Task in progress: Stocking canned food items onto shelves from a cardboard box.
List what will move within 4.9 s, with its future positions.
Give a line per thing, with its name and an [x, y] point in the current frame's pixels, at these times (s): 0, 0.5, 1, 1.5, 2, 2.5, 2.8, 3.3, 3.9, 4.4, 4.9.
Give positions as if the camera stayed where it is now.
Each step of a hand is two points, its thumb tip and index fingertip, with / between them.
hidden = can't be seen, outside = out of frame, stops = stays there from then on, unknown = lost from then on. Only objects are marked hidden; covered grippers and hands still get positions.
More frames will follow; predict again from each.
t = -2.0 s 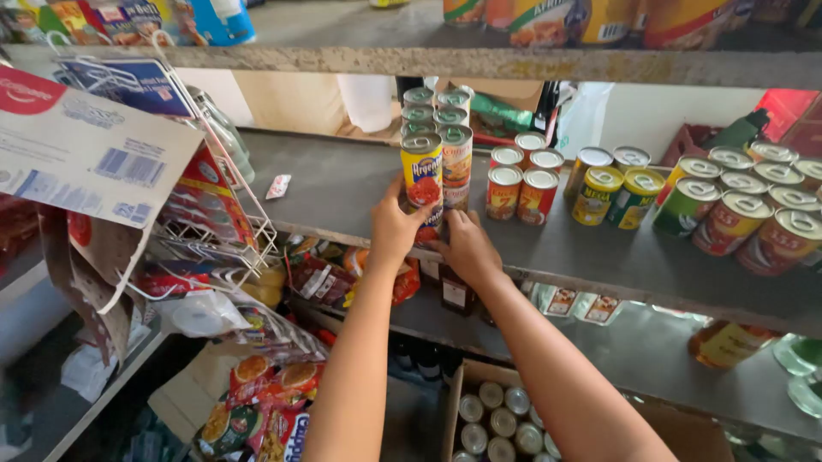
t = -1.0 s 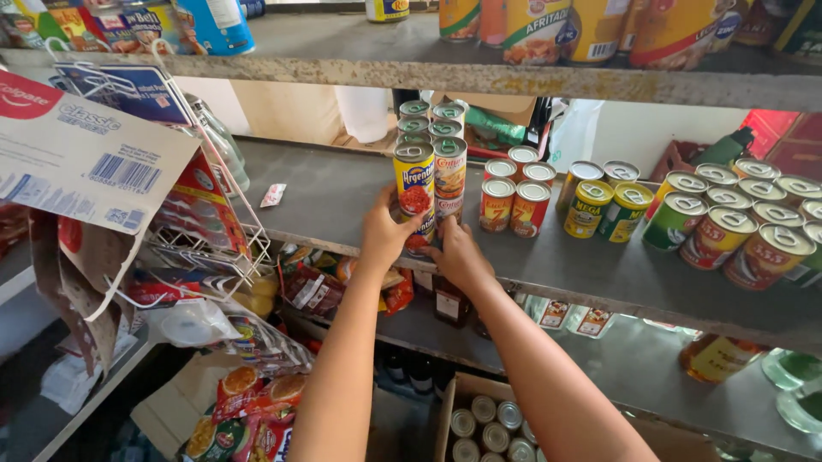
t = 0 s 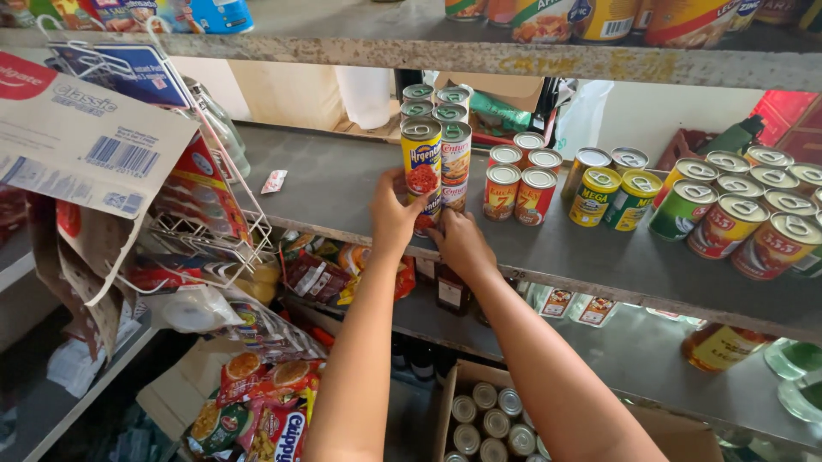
left hand: [431, 192]/[406, 170] [424, 384]/[407, 354] outside outside outside outside outside outside outside outside outside
right hand: [427, 231]/[445, 225] [469, 310]/[471, 291] outside outside outside outside outside outside outside outside outside

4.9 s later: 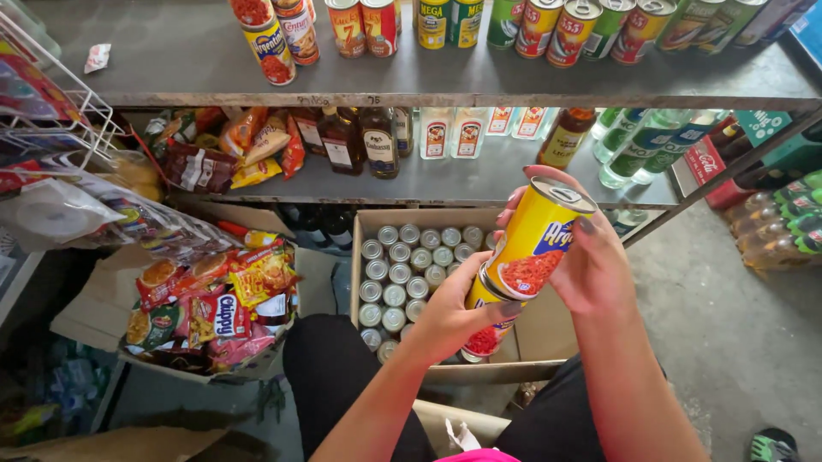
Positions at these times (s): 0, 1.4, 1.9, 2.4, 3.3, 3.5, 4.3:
yellow Argentina can: [537, 240] [517, 233] [517, 237] [518, 238] [274, 71] [243, 38] outside
yellow Argentina can: [487, 321] [487, 314] [482, 316] [486, 313] [301, 158] [277, 126] [302, 61]
left hand: [515, 309]/[512, 262] [509, 295]/[507, 260] [505, 299]/[504, 261] [510, 301]/[504, 260] [296, 133]/[280, 89] [267, 94]/[250, 57] [253, 47]/[223, 19]
right hand: [581, 226]/[532, 169] [539, 219]/[517, 169] [546, 224]/[517, 171] [540, 229]/[518, 169] [325, 179]/[313, 119] [291, 134]/[279, 88] [304, 71]/[308, 40]

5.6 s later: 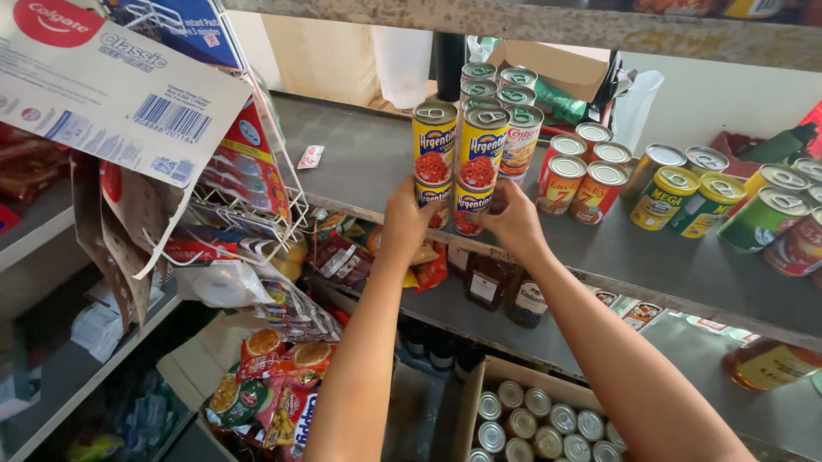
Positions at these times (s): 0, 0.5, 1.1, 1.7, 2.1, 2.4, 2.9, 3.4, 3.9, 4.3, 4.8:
yellow Argentina can: [434, 144] [434, 142] [436, 143] [446, 171] stops
yellow Argentina can: [482, 149] [478, 145] [479, 146] [485, 172] stops
left hand: [441, 201]/[427, 182] [445, 201]/[427, 178] [445, 202]/[424, 175] [487, 350]/[474, 323] outside outside outside outside outside outside outside
right hand: [468, 216]/[482, 190] [464, 210]/[484, 180] [471, 188]/[484, 169] [635, 378]/[656, 349] outside outside outside outside outside outside outside

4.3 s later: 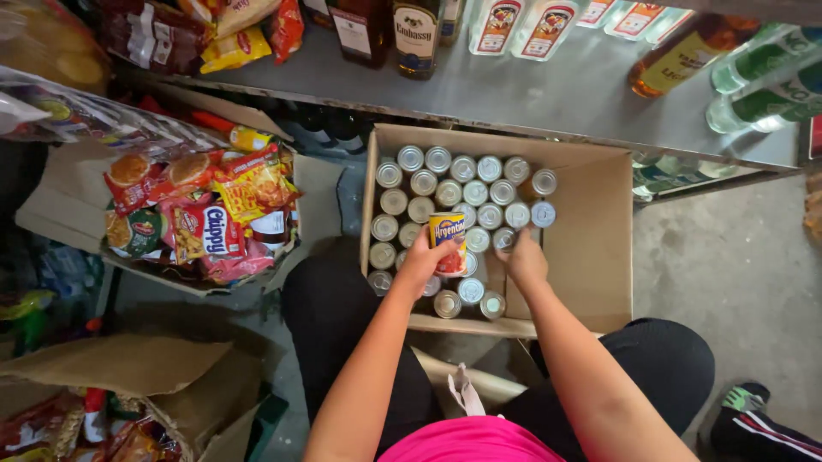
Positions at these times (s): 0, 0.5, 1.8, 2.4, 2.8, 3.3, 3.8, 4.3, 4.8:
yellow Argentina can: [447, 244] [483, 258] [570, 370] [574, 375] [579, 376] [556, 338] [549, 314] [527, 231] [430, 84]
yellow Argentina can: [505, 240] [590, 219] [765, 379] [745, 340] [741, 331] [668, 248] [653, 241] [631, 79] outside
left hand: [457, 241]/[450, 227] [477, 240]/[475, 218] [641, 423]/[614, 304] [661, 427]/[619, 295] [658, 419]/[629, 305] [616, 358]/[594, 246] [618, 370]/[595, 240] [585, 252]/[542, 115] [400, 7]/outside
right hand: [496, 250]/[524, 231] [626, 222]/[622, 207] outside/[766, 207] outside/[762, 187] outside/[760, 181] outside/[729, 165] [651, 305]/[614, 233] [580, 227]/[587, 135] [460, 44]/outside

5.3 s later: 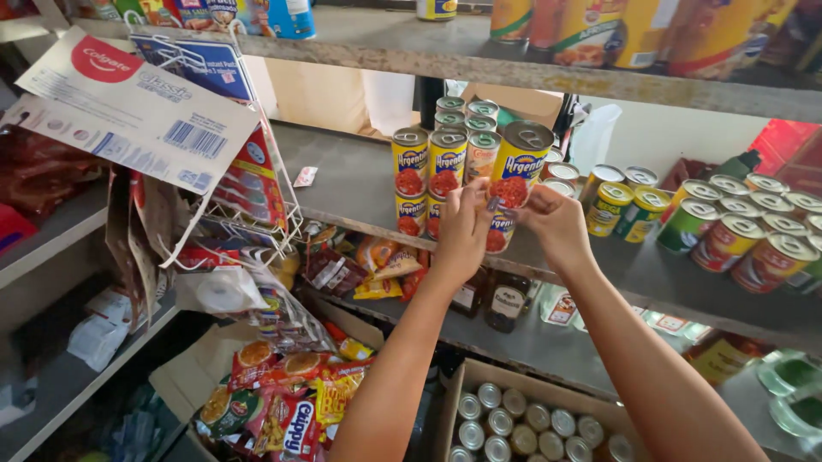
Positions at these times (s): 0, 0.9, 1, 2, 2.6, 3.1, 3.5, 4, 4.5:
yellow Argentina can: [519, 167] [498, 174] stops
red Lucky 7 can: [521, 203] [521, 203] [521, 203] [525, 198] [534, 206] [553, 220] [559, 222] [564, 220] [566, 220]
red Lucky 7 can: [552, 207] [552, 207] [552, 207] [551, 215] [561, 220] [572, 224] [581, 227] [593, 232] [601, 230]
red Lucky 7 can: [527, 174] [527, 174] [527, 174] hidden hidden [530, 188] [536, 204] stops
red Lucky 7 can: [548, 162] [548, 162] [548, 162] hidden hidden hidden [542, 182] [564, 144] [697, 273]
left hand: [489, 208]/[483, 181] [514, 252]/[514, 226] [561, 253]/[550, 212] [564, 238]/[515, 197] [579, 226]/[523, 194] [599, 244]/[531, 210] [601, 250]/[537, 212] stops
right hand: [510, 212]/[506, 192] [596, 174]/[583, 172] [596, 152]/[593, 146] [514, 175]/[525, 156] [519, 175]/[531, 158] [519, 195]/[534, 170] [527, 192]/[540, 173] [573, 146]/[572, 136] [695, 266]/[745, 218]

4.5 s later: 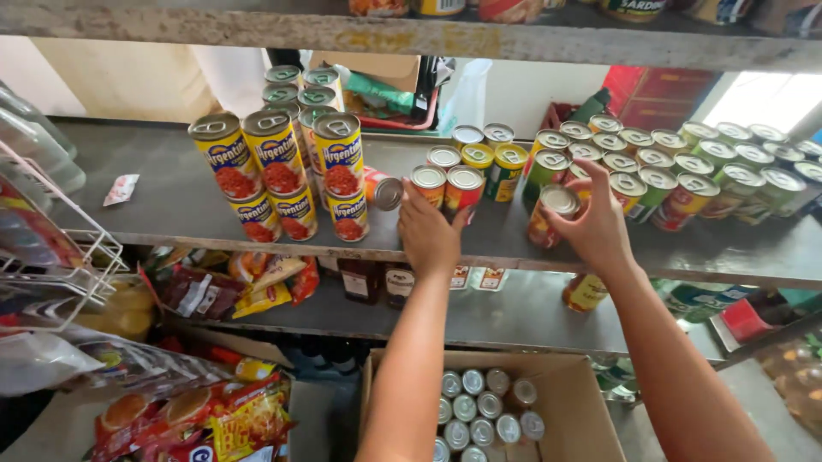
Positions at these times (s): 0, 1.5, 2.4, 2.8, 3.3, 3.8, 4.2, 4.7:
red Lucky 7 can: [428, 187] [501, 200] [530, 199] stops
red Lucky 7 can: [462, 191] [540, 200] [569, 193] stops
red Lucky 7 can: [381, 190] [381, 190] [369, 190] [377, 184] [511, 217] [502, 212] [535, 224] [549, 217]
red Lucky 7 can: [552, 216] [581, 204] [601, 211] [601, 208] [601, 208] [604, 208] [604, 212] [608, 206]
left hand: [468, 209]/[400, 180] [499, 216]/[479, 181] [391, 199]/[383, 172] [396, 197]/[396, 171] [507, 204]/[504, 154] [510, 226]/[482, 194] [538, 243]/[501, 193] [537, 238]/[504, 194]
right hand: [547, 212]/[579, 159] [574, 204]/[606, 176] [601, 200]/[632, 184] [601, 199]/[628, 182] [601, 198]/[628, 183] [603, 200]/[632, 184] [606, 204]/[631, 188] [609, 198]/[633, 184]

